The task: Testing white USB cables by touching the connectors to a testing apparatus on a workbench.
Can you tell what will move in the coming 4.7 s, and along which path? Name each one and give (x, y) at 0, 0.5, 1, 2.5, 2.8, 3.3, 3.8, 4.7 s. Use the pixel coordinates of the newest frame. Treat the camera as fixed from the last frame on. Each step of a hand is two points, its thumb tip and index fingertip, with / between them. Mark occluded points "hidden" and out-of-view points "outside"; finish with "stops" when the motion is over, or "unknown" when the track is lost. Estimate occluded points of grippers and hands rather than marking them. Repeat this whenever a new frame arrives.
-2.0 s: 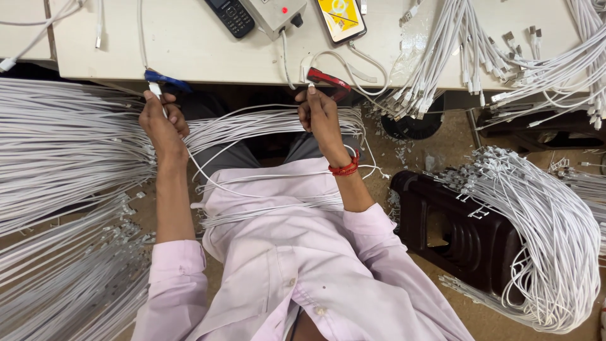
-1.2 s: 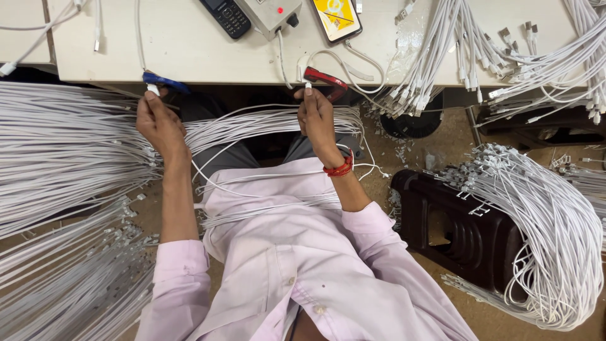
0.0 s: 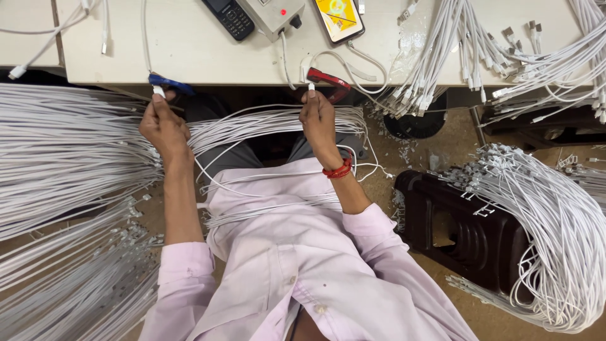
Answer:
white USB cable: (266, 198) (262, 195) (296, 195) hidden hidden hidden hidden hidden
left hand: (156, 95)/(177, 97) (111, 172)/(129, 167) (118, 237)/(126, 230) (261, 215)/(252, 208) (265, 208)/(257, 202) (278, 218)/(275, 194) (282, 217)/(286, 194) (249, 226)/(242, 223)
right hand: (312, 89)/(303, 102) (366, 119)/(355, 122) (472, 156)/(464, 156) (362, 195)/(364, 202) (342, 205)/(356, 184) (328, 215)/(332, 210) (313, 213)/(316, 202) (376, 204)/(390, 204)

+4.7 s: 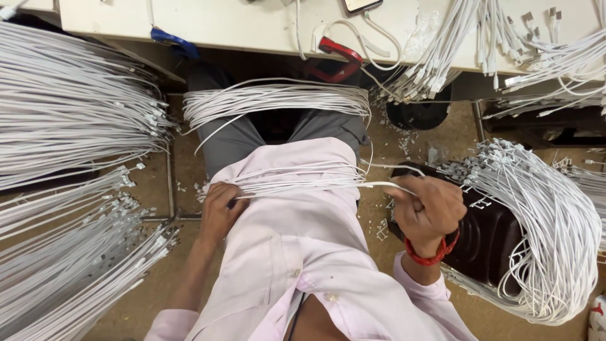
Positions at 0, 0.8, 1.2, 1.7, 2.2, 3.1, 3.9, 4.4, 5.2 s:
white USB cable: (308, 187) (300, 182) (303, 191) (302, 191) (318, 205) (291, 179) (294, 179) stops
left hand: (247, 199)/(241, 196) (159, 198)/(141, 187) (175, 190)/(168, 197) (129, 184)/(132, 180) (160, 102)/(159, 92) (162, 59)/(181, 70) (171, 56)/(183, 62) (168, 52)/(181, 60) (164, 46)/(177, 60)
right hand: (387, 177)/(401, 178) (445, 141)/(448, 150) (436, 172)/(434, 187) (486, 181)/(482, 176) (490, 159)/(492, 154) (360, 87)/(348, 90) (342, 92)/(333, 98) (339, 89)/(329, 96) (329, 82)/(320, 88)

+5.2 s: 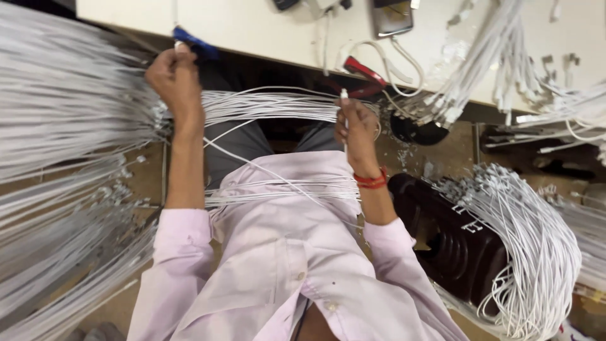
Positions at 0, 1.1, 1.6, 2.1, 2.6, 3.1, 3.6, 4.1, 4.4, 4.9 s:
white USB cable: (303, 193) (297, 190) (297, 191) (295, 196) (295, 196) (295, 196) (295, 196) (286, 186) stops
left hand: (182, 44)/(193, 59) (185, 46)/(195, 64) (186, 47)/(196, 65) (172, 82)/(191, 77) (233, 129)/(214, 96) (231, 126)/(212, 97) (196, 107)/(192, 101) (172, 59)/(191, 69) (177, 57)/(193, 71) (177, 58)/(191, 73)
right hand: (347, 101)/(336, 105) (346, 86)/(336, 93) (348, 82)/(336, 90) (359, 99)/(344, 104) (345, 133)/(372, 112) (345, 130)/(371, 113) (364, 129)/(351, 128) (345, 81)/(334, 99) stops

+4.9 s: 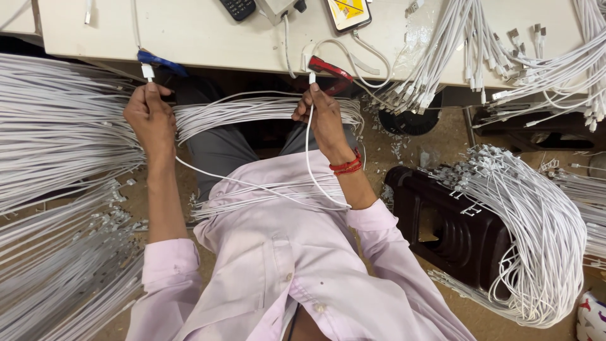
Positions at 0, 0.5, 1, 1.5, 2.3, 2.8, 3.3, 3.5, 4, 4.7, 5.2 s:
white USB cable: (270, 191) (272, 192) (283, 195) (333, 208) (297, 161) hidden hidden hidden hidden hidden hidden
white USB cable: hidden hidden hidden hidden hidden hidden hidden hidden (295, 197) (327, 202) (376, 203)
left hand: (151, 83)/(168, 96) (154, 83)/(170, 98) (157, 83)/(173, 99) (176, 118)/(187, 127) (112, 234)/(122, 219) (170, 218)/(171, 217) (236, 218)/(232, 212) (229, 226)/(223, 216) (218, 228)/(218, 220) (232, 220)/(219, 219) (170, 219)/(181, 227)
right hand: (316, 84)/(310, 105) (317, 84)/(310, 105) (330, 116)/(325, 128) (532, 168)/(510, 170) (476, 172)/(461, 170) (396, 182)/(391, 188) (344, 212)/(349, 200) (354, 206)/(356, 198) (381, 208)/(378, 206) (460, 202)/(433, 196) (599, 204)/(568, 202)

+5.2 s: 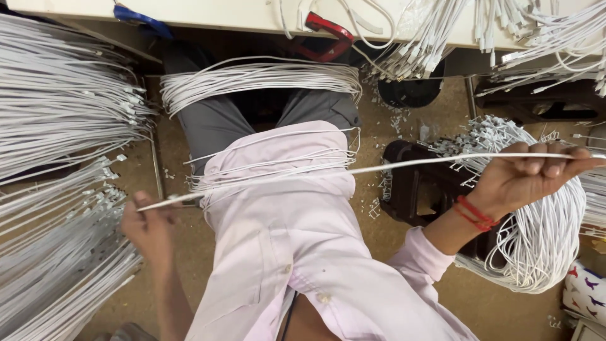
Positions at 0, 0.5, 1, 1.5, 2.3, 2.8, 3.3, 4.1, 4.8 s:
white USB cable: (365, 170) (281, 167) (315, 169) (311, 155) (284, 158) (280, 150) (277, 147) (270, 150) (268, 151)
left hand: (148, 192)/(161, 201) (74, 179)/(79, 168) (115, 152)/(91, 151) (125, 86)/(139, 70) (130, 47)/(158, 58) (125, 32)/(154, 45) (123, 27)/(152, 39) (133, 29)/(158, 41) (133, 28)/(160, 44)
right hand: (595, 167)/(564, 165) (515, 145)/(506, 127) (525, 156)/(515, 147) (508, 106)/(490, 103) (356, 72)/(340, 86) (321, 70)/(312, 86) (317, 66)/(308, 82) (318, 42)/(308, 60) (315, 35)/(302, 50)

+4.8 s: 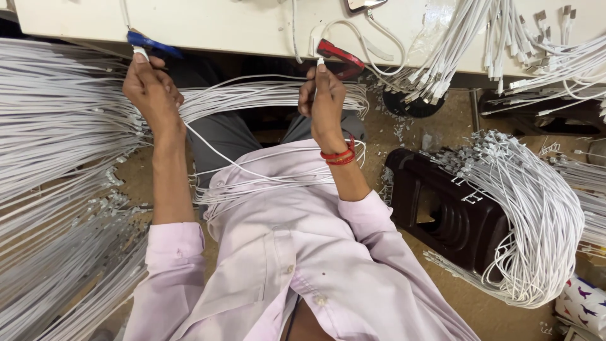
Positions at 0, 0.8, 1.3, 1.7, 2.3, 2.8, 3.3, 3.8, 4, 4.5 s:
white USB cable: (270, 179) (265, 179) (267, 180) (267, 181) (268, 191) (267, 194) (268, 196) (266, 191) (266, 190) (276, 193)
left hand: (136, 55)/(163, 70) (160, 115)/(191, 120) (214, 154)/(225, 161) (196, 153)/(212, 164) (185, 153)/(203, 156) (179, 153)/(199, 155) (158, 126)/(181, 126) (151, 83)/(173, 87) (150, 78)/(172, 82) (171, 93)/(189, 105)
right hand: (323, 65)/(308, 79) (330, 111)/(315, 117) (336, 148)/(342, 135) (337, 144)/(338, 138) (350, 146)/(337, 150) (352, 143)/(339, 150) (316, 111)/(322, 102) (318, 77)/(300, 91) (318, 76)/(308, 94) (354, 121)/(340, 129)

